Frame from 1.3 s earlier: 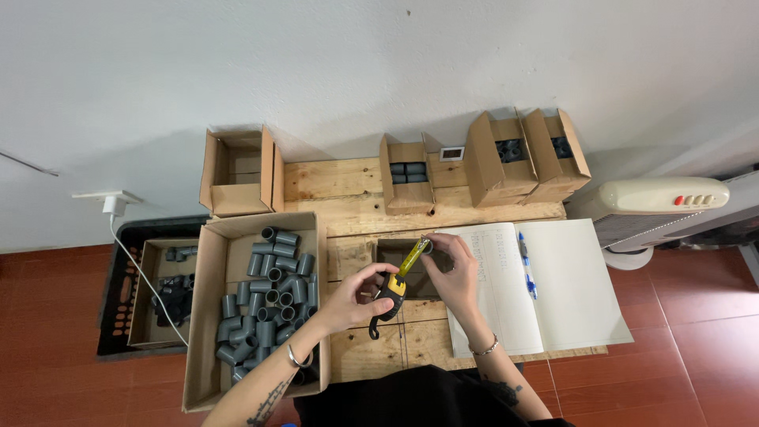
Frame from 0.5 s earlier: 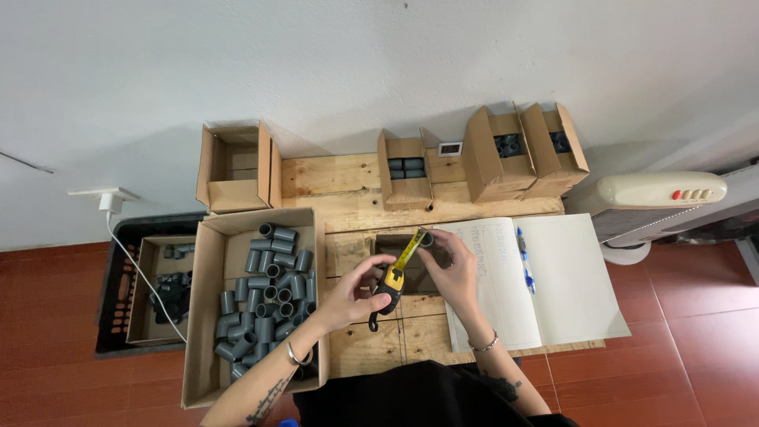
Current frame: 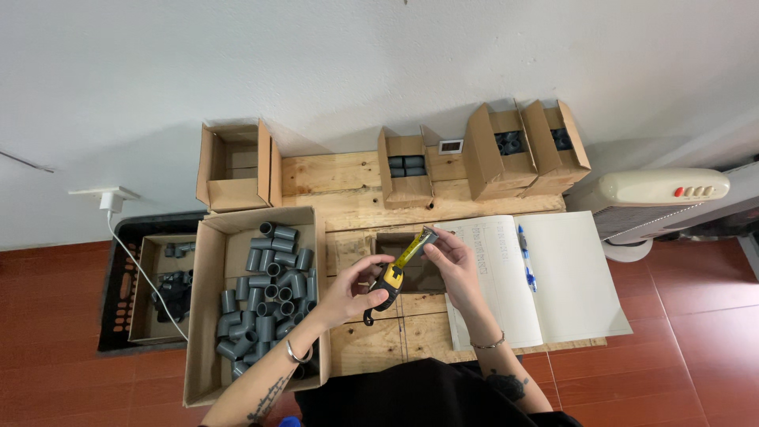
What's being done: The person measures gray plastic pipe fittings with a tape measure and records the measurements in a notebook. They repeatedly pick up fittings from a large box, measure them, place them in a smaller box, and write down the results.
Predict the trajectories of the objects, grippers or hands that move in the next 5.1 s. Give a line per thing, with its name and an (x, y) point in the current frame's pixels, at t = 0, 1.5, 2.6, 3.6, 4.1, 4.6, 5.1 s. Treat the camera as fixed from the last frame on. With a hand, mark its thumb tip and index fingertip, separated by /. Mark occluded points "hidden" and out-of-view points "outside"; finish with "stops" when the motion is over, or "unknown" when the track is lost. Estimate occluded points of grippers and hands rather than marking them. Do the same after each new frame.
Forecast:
left hand: (389, 296)/(390, 260) (390, 296)/(392, 260) (392, 300)/(395, 264) (395, 306)/(394, 262) stops
right hand: (425, 246)/(427, 228) (426, 246)/(427, 227) (443, 240)/(431, 243) (439, 242)/(436, 229) (420, 250)/(430, 231) stops

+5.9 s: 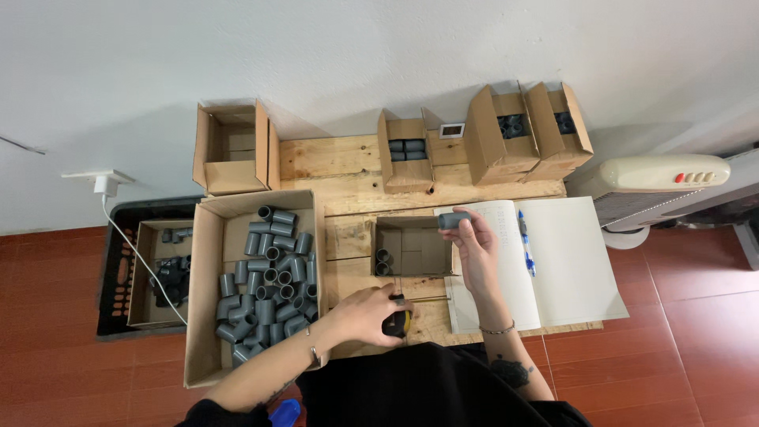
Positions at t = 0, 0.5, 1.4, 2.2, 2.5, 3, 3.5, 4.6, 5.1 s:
yellow and black tape measure: (397, 321) (394, 306) (386, 308) stops
gray plastic pipe fitting: (453, 221) (431, 227) (379, 243) (389, 244) stops
blue and white pen: (525, 243) (525, 243) (525, 243) (520, 226) (515, 231) (521, 220) (515, 222) (519, 225) (520, 227)
left hand: (402, 344)/(412, 311) (414, 314)/(402, 294) (389, 274)/(375, 249) (392, 273)/(376, 250) (391, 276)/(375, 249) (387, 275)/(372, 249) (382, 271)/(367, 250) (376, 272)/(366, 251) (374, 272)/(367, 251)
right hand: (464, 220)/(455, 209) (436, 231)/(433, 215) (391, 239)/(390, 244) (521, 234)/(523, 217) (526, 226)/(515, 210) (499, 217)/(497, 213) (498, 217)/(495, 217) stops

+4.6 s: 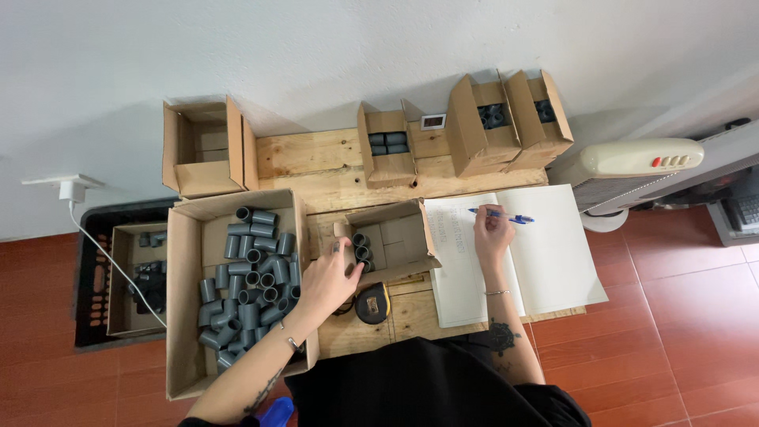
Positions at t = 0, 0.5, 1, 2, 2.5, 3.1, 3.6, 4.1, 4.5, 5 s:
yellow and black tape measure: (371, 304) (371, 304) (371, 304) (371, 304) (371, 304) (371, 304) (371, 304) (378, 295) (384, 305) (389, 265)
gray plastic pipe fitting: hidden hidden hidden hidden hidden (216, 233) (384, 271) (431, 229) (435, 217) (428, 216)
blue and white pen: (502, 216) (501, 217) (502, 218) (488, 244) stops
small open cardboard box: (388, 241) (388, 240) (401, 239) (409, 241) stops
left hand: (361, 270)/(350, 249) (358, 271)/(350, 249) (373, 270)/(365, 246) (378, 260)/(373, 231) (316, 240)/(311, 230) (227, 243)/(209, 229) (381, 284)/(372, 270) (378, 324)/(387, 296) (402, 335)/(403, 289) (398, 286)/(398, 242)
right hand: (485, 208)/(481, 209) (485, 210)/(481, 212) (484, 209)/(483, 208) (506, 235)/(483, 231) (475, 232)/(457, 225) (467, 228)/(451, 224) (384, 278)/(376, 257) (428, 236)/(424, 219) (430, 228)/(436, 212) (422, 226)/(431, 209)

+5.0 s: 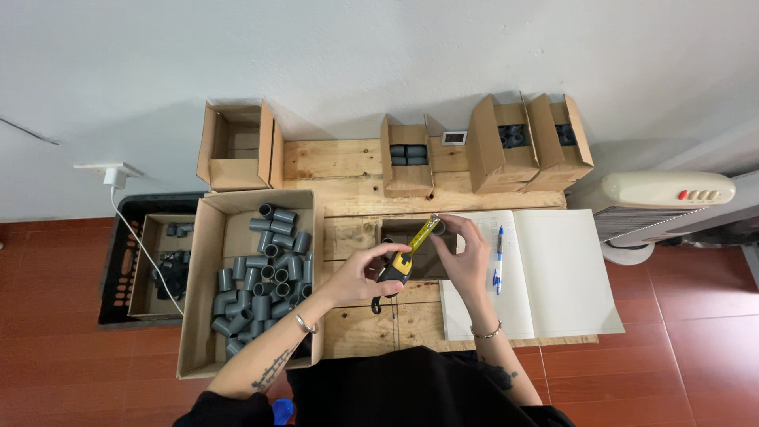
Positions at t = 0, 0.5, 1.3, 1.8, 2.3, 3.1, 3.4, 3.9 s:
right hand: (431, 235)/(442, 219) (428, 237)/(436, 221) (428, 237)/(435, 220) (429, 229)/(432, 212) (430, 232)/(432, 215) (430, 232)/(433, 215) (440, 230)/(435, 212) (449, 228)/(432, 215)

